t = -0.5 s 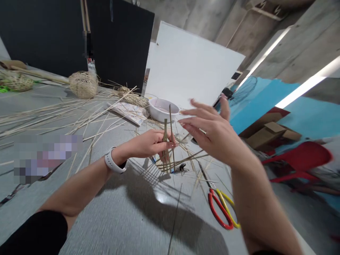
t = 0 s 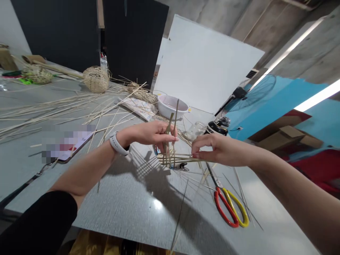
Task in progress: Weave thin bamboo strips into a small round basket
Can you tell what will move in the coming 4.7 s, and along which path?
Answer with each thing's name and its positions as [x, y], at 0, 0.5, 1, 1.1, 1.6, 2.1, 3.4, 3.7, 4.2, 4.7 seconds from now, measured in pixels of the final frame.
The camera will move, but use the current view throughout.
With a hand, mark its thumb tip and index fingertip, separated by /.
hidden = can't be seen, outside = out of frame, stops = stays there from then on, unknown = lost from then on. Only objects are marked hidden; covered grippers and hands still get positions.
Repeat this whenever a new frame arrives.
blue binder clip: [180, 166] [176, 165] [179, 159] [179, 159] [183, 161] [180, 161] [184, 161] [186, 166] [181, 163] [182, 161]
left hand: [179, 142]/[176, 144] [177, 146]/[175, 149] [177, 140]/[173, 145] [178, 142]/[172, 146] [168, 147]/[170, 141] [169, 142]/[170, 141] [179, 134]/[170, 138] [179, 138]/[170, 140] [179, 141]/[170, 143] [176, 135]/[170, 141]
right hand: [190, 156]/[194, 163] [183, 154]/[176, 154] [171, 154]/[179, 159] [170, 154]/[179, 158] [175, 154]/[177, 157] [174, 150]/[177, 154] [174, 150]/[178, 154] [176, 154]/[179, 157] [170, 153]/[174, 157] [170, 151]/[175, 153]

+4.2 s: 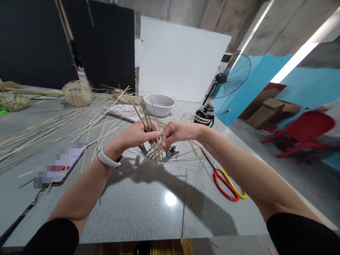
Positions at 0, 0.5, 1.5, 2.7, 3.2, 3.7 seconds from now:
partly woven bamboo basket: [156, 150] [156, 148] [158, 139] [157, 129] [159, 135] [158, 134]
blue binder clip: [170, 154] [170, 153] [167, 143] hidden [150, 173] [150, 173]
left hand: [165, 135]/[158, 139] [162, 130]/[158, 137] [158, 121]/[155, 123] [149, 114]/[148, 116] [160, 120]/[155, 123] [156, 117]/[153, 120]
right hand: [160, 148]/[165, 151] [160, 146]/[165, 147] [165, 129]/[164, 134] unknown

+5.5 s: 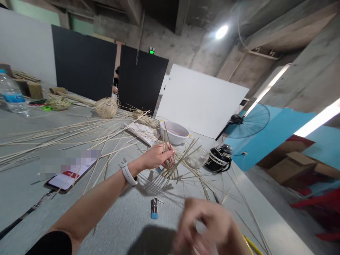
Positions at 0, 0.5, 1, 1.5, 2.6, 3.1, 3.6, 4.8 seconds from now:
partly woven bamboo basket: [172, 165] [171, 165] [173, 167] [167, 166] [174, 179] [173, 178] [174, 181] [173, 169]
blue binder clip: [155, 210] [154, 209] [154, 209] [151, 204] [185, 171] [185, 171] [183, 182] [184, 162]
left hand: [176, 152]/[173, 154] [178, 153]/[173, 154] [179, 155]/[174, 156] [173, 154]/[171, 155] [179, 170]/[177, 177] [180, 169]/[177, 178] [180, 173]/[179, 176] [184, 157]/[179, 154]

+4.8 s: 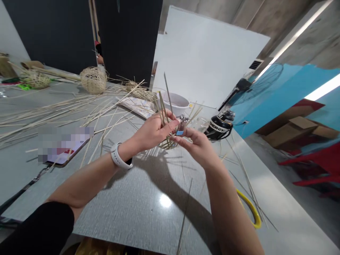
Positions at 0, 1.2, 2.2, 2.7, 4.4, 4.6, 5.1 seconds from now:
partly woven bamboo basket: [168, 137] [170, 120] [166, 126] [172, 118] [179, 94] [189, 78] [195, 80]
blue binder clip: [181, 128] [177, 105] [176, 112] [176, 101] hidden hidden hidden
left hand: [179, 121]/[174, 119] [165, 115]/[162, 115] [167, 121]/[166, 121] [161, 105]/[160, 109] [162, 135]/[163, 131] stops
right hand: [174, 137]/[175, 136] [191, 126]/[191, 128] [207, 123]/[205, 122] [187, 121]/[188, 125] [176, 94]/[177, 93] [188, 82]/[189, 81] [192, 80]/[194, 83]

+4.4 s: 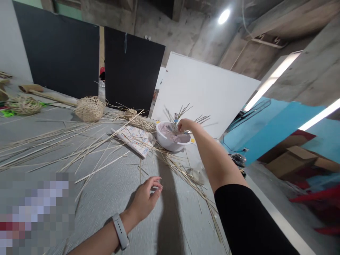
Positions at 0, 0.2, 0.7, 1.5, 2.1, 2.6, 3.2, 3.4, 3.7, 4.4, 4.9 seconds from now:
partly woven bamboo basket: [178, 127] [189, 116] [197, 120] [199, 133] [188, 174] [187, 176] [179, 200] [166, 188] [164, 194] [179, 218] [166, 251]
left hand: [159, 188]/[160, 179] [159, 188]/[160, 180] [158, 187]/[159, 179] [155, 171]/[156, 169] [178, 194]/[173, 182] [188, 213]/[182, 195] [168, 204]/[159, 154] [159, 184]/[152, 168] [158, 183]/[152, 169] outside/[154, 179] [167, 250]/[163, 239]
right hand: [175, 128]/[176, 126] [188, 119]/[190, 118] [194, 120]/[196, 122] [202, 142]/[203, 141] [187, 187]/[192, 186] [185, 191]/[186, 187] [184, 218]/[177, 198] [167, 202]/[164, 188] [190, 200]/[187, 197] [188, 219]/[188, 210] [170, 226]/[177, 226]

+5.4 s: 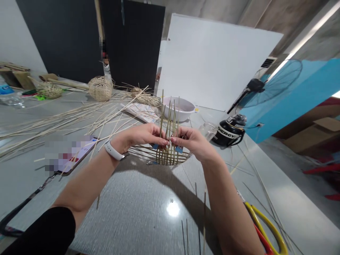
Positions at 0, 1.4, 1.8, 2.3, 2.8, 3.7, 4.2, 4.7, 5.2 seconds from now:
left hand: [170, 147]/[168, 147] [165, 145]/[165, 145] [165, 145]/[165, 145] [167, 140]/[166, 142] [165, 143]/[167, 142] [168, 144]/[166, 142] [167, 143]/[165, 142] [165, 147]/[166, 144] [165, 146]/[167, 144]
right hand: [169, 139]/[175, 142] [173, 140]/[170, 140] [168, 139]/[173, 141] [170, 138]/[175, 140] [171, 137]/[176, 139] [172, 138]/[175, 138] [170, 138]/[174, 138] [168, 142]/[168, 139] [169, 141]/[171, 139]

